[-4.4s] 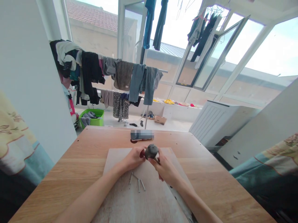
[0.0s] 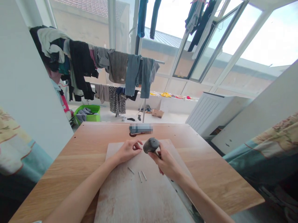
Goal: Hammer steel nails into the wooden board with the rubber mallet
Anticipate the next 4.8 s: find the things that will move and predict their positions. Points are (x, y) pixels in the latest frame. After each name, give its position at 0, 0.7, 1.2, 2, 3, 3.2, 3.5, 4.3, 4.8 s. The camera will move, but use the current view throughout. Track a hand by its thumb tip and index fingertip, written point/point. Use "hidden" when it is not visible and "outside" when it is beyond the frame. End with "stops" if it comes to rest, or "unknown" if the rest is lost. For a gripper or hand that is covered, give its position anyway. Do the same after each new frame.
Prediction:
black rubber mallet: (157, 154) (159, 165) (160, 169) (160, 169) (149, 151) (145, 152) (148, 154) (157, 166) (156, 166)
steel nail: (131, 170) (131, 170) (133, 160) (135, 149) stops
steel nail: (144, 175) (144, 175) (144, 175) (144, 175) (144, 175) (144, 175) (144, 175) (137, 158) (133, 149)
left hand: (140, 150)/(143, 147) (135, 159)/(138, 152) (134, 166)/(137, 168) (133, 150)/(136, 149) (135, 150)/(138, 145) (133, 150)/(137, 147) (134, 151)/(136, 147) (136, 180)/(145, 181) (133, 148)/(133, 148)
right hand: (149, 152)/(150, 148) (152, 164)/(153, 160) (154, 169)/(155, 166) (154, 169)/(155, 164) (142, 149)/(143, 143) (139, 152)/(141, 144) (142, 154)/(143, 147) (150, 164)/(151, 158) (152, 164)/(153, 167)

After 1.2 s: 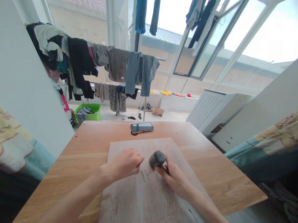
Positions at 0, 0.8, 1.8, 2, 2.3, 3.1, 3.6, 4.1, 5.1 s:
black rubber mallet: (163, 167) (163, 168) (151, 150) (148, 151) (150, 153) (159, 164) (159, 165) (159, 164) (141, 149)
steel nail: (135, 160) (136, 148) stops
steel nail: (147, 174) (147, 174) (147, 174) (147, 174) (147, 174) (139, 156) (135, 147) (133, 148) (131, 147)
left hand: (136, 165)/(140, 166) (135, 149)/(138, 148) (137, 149)/(140, 144) (135, 149)/(139, 145) (136, 150)/(138, 145) (139, 178)/(148, 180) (135, 146)/(135, 147) (133, 148)/(133, 149) (132, 149)/(134, 145)
right hand: (157, 167)/(157, 164) (157, 167)/(157, 163) (144, 148)/(146, 142) (141, 151)/(143, 142) (144, 152)/(145, 145) (153, 163)/(153, 156) (154, 162)/(155, 165) (154, 162)/(155, 165) (139, 150)/(139, 154)

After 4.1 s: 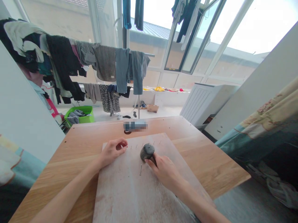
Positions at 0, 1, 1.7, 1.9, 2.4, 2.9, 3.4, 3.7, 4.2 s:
black rubber mallet: (152, 160) (135, 147) (155, 157) (155, 157) (155, 158) (155, 157) (144, 150) (131, 145) (131, 151)
steel nail: (141, 170) (141, 170) (129, 157) (127, 154) (121, 148) (120, 149) (120, 150) stops
left hand: (126, 147)/(126, 148) (125, 149)/(127, 144) (140, 168)/(141, 173) (142, 173)/(143, 178) (121, 147)/(121, 146) (118, 151)/(120, 150) (118, 151)/(120, 145) stops
right hand: (147, 159)/(149, 162) (131, 149)/(132, 152) (153, 158)/(152, 163) unknown

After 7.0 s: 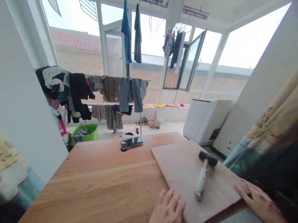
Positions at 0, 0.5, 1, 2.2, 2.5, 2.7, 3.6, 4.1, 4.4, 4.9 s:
pale wooden board: (196, 175) (180, 180) (136, 186) stops
steel nail: (180, 149) (180, 149) (180, 149) (180, 149) (180, 149) (180, 149) (140, 157) hidden hidden hidden
steel nail: (176, 150) (176, 150) (176, 150) (176, 150) (176, 150) (176, 150) (135, 159) hidden hidden hidden
steel nail: (173, 151) (173, 151) (173, 151) (173, 151) (173, 151) (127, 162) hidden hidden hidden hidden
steel nail: (169, 151) (169, 151) (169, 151) (169, 151) (124, 163) hidden hidden hidden hidden hidden
steel nail: (166, 152) (166, 152) (166, 152) (120, 163) hidden hidden hidden hidden hidden hidden
steel nail: (183, 148) (183, 148) (183, 148) (183, 148) (183, 148) (145, 158) hidden hidden hidden hidden
steel nail: (187, 147) (187, 147) (187, 147) (187, 147) (148, 154) hidden hidden hidden hidden hidden
steel nail: (191, 147) (191, 147) (191, 147) (151, 154) hidden hidden hidden hidden hidden hidden
left hand: (183, 215)/(182, 200) (154, 213)/(151, 211) (105, 192)/(106, 193) (123, 161)/(123, 163) (124, 163)/(125, 164) (125, 160)/(126, 163) (135, 159)/(136, 161) (135, 158)/(136, 162) (137, 160)/(137, 166) (137, 164)/(138, 170)

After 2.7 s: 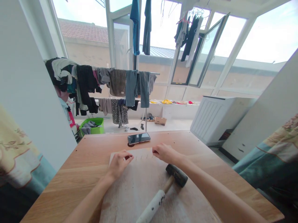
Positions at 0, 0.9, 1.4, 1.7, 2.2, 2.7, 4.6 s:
left hand: (133, 157)/(134, 159) (143, 156)/(144, 158) (144, 155)/(144, 159) (146, 157)/(145, 164) (146, 162)/(147, 168) (113, 196)/(118, 182) unknown
right hand: (155, 153)/(155, 156) (148, 153)/(149, 157) (149, 154)/(148, 157) (147, 157)/(146, 160) (145, 159)/(144, 162) (191, 172)/(186, 165) (198, 208)/(192, 194)

